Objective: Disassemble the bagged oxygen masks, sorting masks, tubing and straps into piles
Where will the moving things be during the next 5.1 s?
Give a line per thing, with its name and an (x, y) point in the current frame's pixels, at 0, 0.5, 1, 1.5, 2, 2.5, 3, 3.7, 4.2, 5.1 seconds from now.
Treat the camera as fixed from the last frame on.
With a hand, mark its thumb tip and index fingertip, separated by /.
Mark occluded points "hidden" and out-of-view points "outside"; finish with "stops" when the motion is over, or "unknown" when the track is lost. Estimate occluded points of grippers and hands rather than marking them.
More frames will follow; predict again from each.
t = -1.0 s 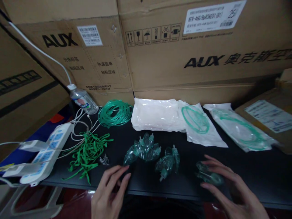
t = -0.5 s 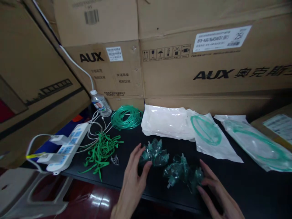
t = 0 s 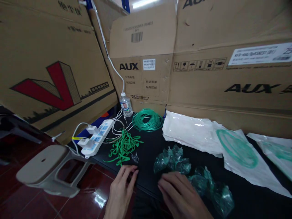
white and clear packaging bag: (244, 157) (244, 157) (244, 157) (244, 157) (244, 157) (244, 157) (244, 157) (262, 157) outside (198, 125)
coiled green tubing: (236, 149) (236, 149) (236, 149) (236, 149) (236, 149) (236, 149) (236, 149) (257, 148) outside (165, 117)
green oxygen mask: hidden hidden hidden hidden hidden hidden hidden (263, 148) outside (184, 126)
left hand: (135, 172)/(138, 169) (133, 163)/(138, 164) (130, 162)/(135, 167) (134, 164)/(137, 170) (137, 164)/(137, 168) (133, 160)/(135, 153) unknown

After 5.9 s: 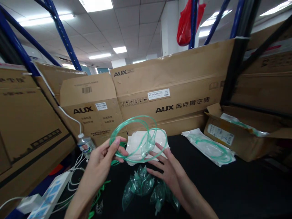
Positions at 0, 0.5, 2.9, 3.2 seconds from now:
coiled green tubing: (136, 137) (164, 157) (133, 169) (126, 166)
green oxygen mask: (147, 145) (172, 170) (143, 180) (140, 179)
left hand: (123, 141)/(126, 142) (154, 162)/(159, 164) (139, 160)/(141, 162) (134, 156)/(136, 158)
right hand: (167, 149)/(156, 146) (177, 167)/(175, 159) (181, 182)/(188, 172) unknown

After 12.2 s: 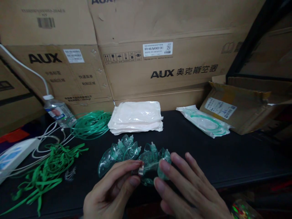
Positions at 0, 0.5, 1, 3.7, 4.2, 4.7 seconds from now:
green oxygen mask: (153, 171) (166, 186) (166, 194) hidden hidden (120, 215)
metal nose clip: (141, 168) (149, 179) (150, 188) (72, 200) (69, 191) (76, 201)
right hand: (163, 193)/(150, 182) (155, 190)/(152, 186) (158, 196)/(155, 197) unknown

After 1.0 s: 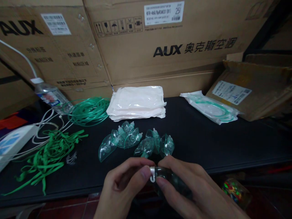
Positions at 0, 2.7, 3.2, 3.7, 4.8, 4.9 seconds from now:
green oxygen mask: (170, 181) hidden hidden (122, 196) outside outside
metal nose clip: (152, 174) (74, 183) (70, 174) (77, 184) outside outside
left hand: (152, 165)/(152, 167) (77, 186)/(75, 177) (68, 179)/(73, 175) (71, 194)/(79, 189) outside outside

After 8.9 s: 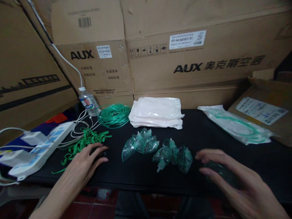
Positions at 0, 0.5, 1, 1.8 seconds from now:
green oxygen mask: (184, 159) (177, 167) (170, 148) (167, 146)
green oxygen mask: (220, 173) (189, 149) (182, 145) (179, 146)
green oxygen mask: (165, 154) (165, 154) (159, 148) (157, 148)
left hand: (106, 160)/(107, 150) (149, 152)/(146, 136) (142, 146)/(140, 135) (140, 146)/(141, 134)
right hand: (200, 169)/(197, 163) (179, 174)/(182, 146) (172, 160)/(177, 131) (176, 149)/(176, 132)

